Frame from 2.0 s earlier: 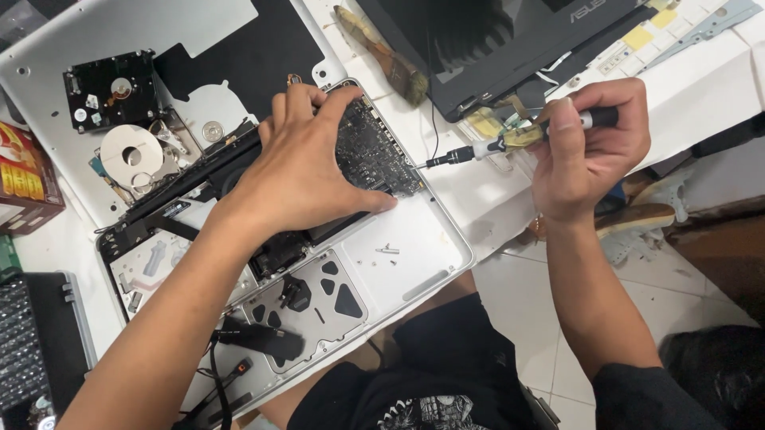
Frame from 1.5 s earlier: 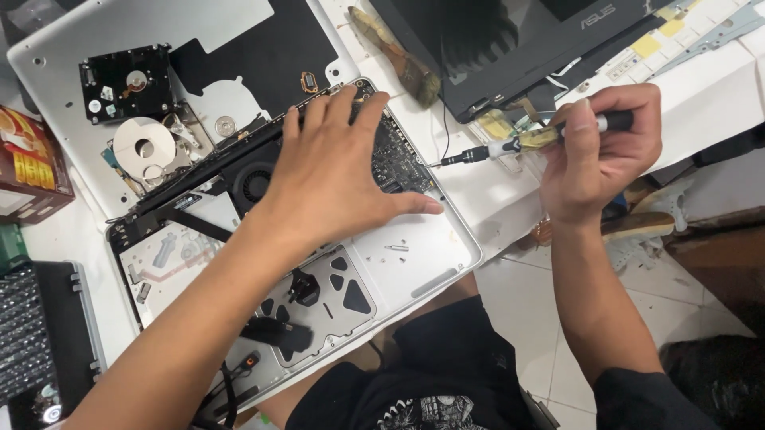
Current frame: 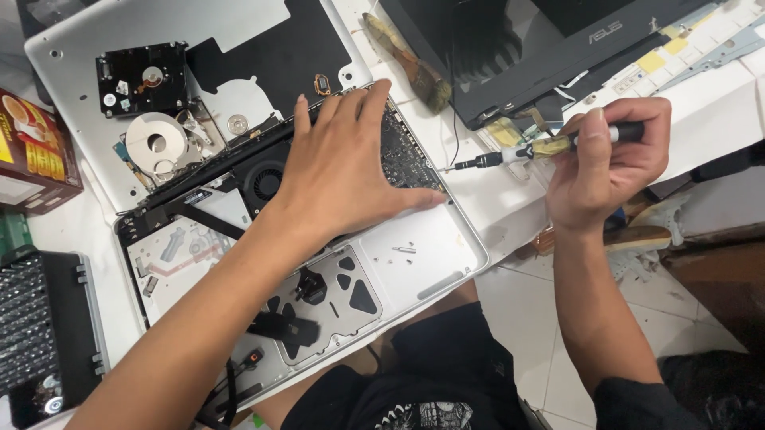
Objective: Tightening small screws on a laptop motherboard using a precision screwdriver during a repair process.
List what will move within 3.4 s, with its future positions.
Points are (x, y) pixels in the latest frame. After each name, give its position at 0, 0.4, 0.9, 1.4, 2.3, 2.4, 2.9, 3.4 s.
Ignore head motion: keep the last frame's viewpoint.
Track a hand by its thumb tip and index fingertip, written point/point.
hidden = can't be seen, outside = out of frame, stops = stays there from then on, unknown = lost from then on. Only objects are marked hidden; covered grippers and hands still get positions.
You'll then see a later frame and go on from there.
precision screwdriver with yellow tape: (550, 146) (515, 108) hidden hidden (364, 99) (362, 104) (367, 168) (358, 175)
black flat ribbon cable: (210, 221) (210, 221) (210, 221) (210, 221) (210, 221) (210, 221) (201, 235) (210, 236)
left hand: (442, 204)/(384, 83) (360, 246)/(346, 166) (305, 262)/(266, 149) (307, 278)/(269, 151) (295, 266)/(265, 174) (285, 265)/(264, 183) (264, 249)/(262, 237) (273, 255)/(266, 235)
right hand: (596, 114)/(598, 124) (549, 61)/(574, 80) unknown

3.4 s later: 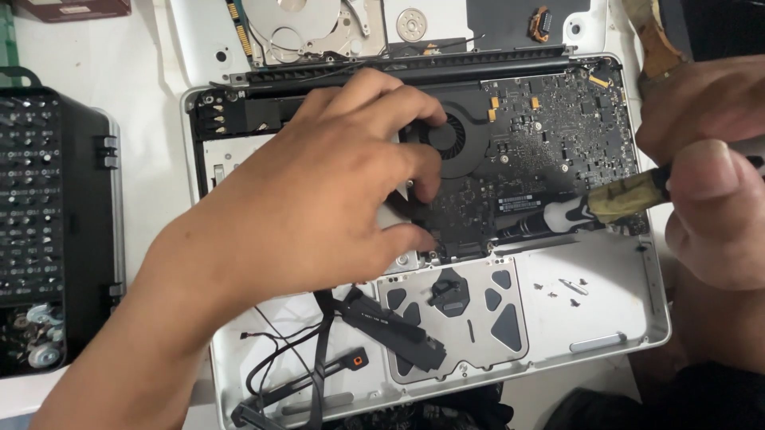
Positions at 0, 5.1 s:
black flat ribbon cable: (404, 205) (426, 193)
left hand: (429, 245)/(417, 210) (465, 257)/(411, 169)

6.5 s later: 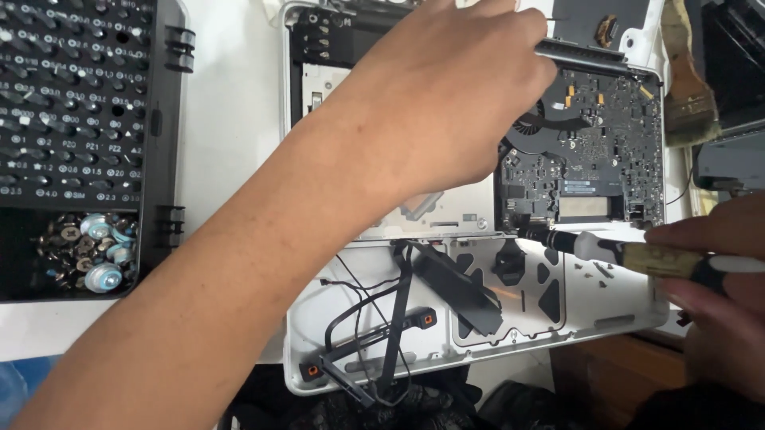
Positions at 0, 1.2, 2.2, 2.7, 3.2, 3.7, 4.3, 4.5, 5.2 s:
precision screwdriver with yellow tape: (660, 260) (617, 252) (605, 237) (611, 243) (629, 232) (626, 227) (610, 208) (611, 208) (688, 153)
black flat ribbon cable: (552, 123) (535, 112) (528, 110) (527, 114) (530, 108) (508, 136) (505, 90) (537, 56) (520, 57)
left hand: (457, 101)/(484, 116) (442, 97)/(488, 99) (432, 100)/(481, 99) (423, 99)/(466, 108) (427, 104)/(475, 109) (488, 158)/(516, 91) (434, 105)/(519, 34) (417, 90)/(501, 40) (429, 88)/(528, 9)
right hand: (675, 272)/(652, 235) (602, 271)/(662, 290) (633, 297)/(648, 213) (632, 285)/(657, 225) (603, 257)/(686, 208) (649, 232)/(677, 208) (645, 210)/(616, 191) (638, 207)/(656, 220) (732, 110)/outside

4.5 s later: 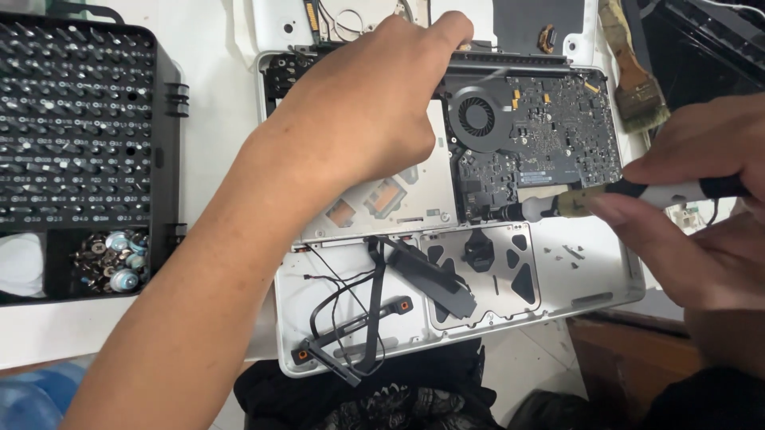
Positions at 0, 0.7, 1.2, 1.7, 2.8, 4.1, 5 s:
precision screwdriver with yellow tape: (581, 202) (615, 145) (635, 134) (619, 151) (584, 198) (563, 222) (761, 297)
black flat ribbon cable: (461, 81) (466, 79) (469, 78) (456, 94) (460, 140) stops
left hand: (370, 119)/(438, 70) (383, 115)/(459, 42) (398, 95)/(463, 60) (400, 113)/(465, 69) (482, 175)/(462, 78) (477, 170)/(456, 87) (595, 278)/(556, 289)
right hand: (603, 199)/(624, 209) (642, 105)/(670, 93) (667, 91)/(696, 83) (645, 108)/(692, 107) (607, 185)/(628, 191) (598, 228)/(595, 214) outside

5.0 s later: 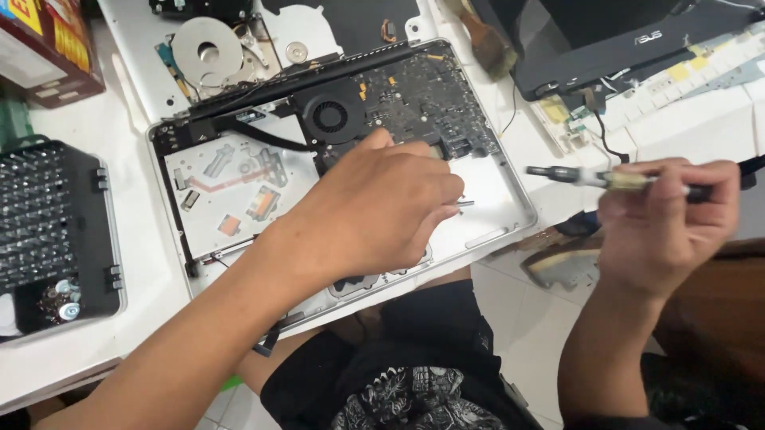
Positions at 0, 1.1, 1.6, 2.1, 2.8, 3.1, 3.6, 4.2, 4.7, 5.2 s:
precision screwdriver with yellow tape: (628, 182) (579, 214) (572, 212) (590, 201) (522, 160) (398, 155) (406, 141) (406, 142) (403, 142) (369, 158)
left hand: (451, 209)/(420, 228) (421, 200)/(442, 200) (424, 197)/(448, 209) (434, 180)/(457, 196) (390, 153)/(389, 132) (341, 156)/(337, 117) (344, 158)/(331, 122) stops
right hand: (659, 178)/(662, 184) (608, 206)/(619, 210) (606, 202)/(613, 207) (624, 194)/(633, 198) (549, 133)/(593, 113) (406, 134)/(433, 92) (416, 110)/(412, 85) (416, 113)/(421, 98) (408, 116)/(413, 112) (365, 144)/(380, 101)

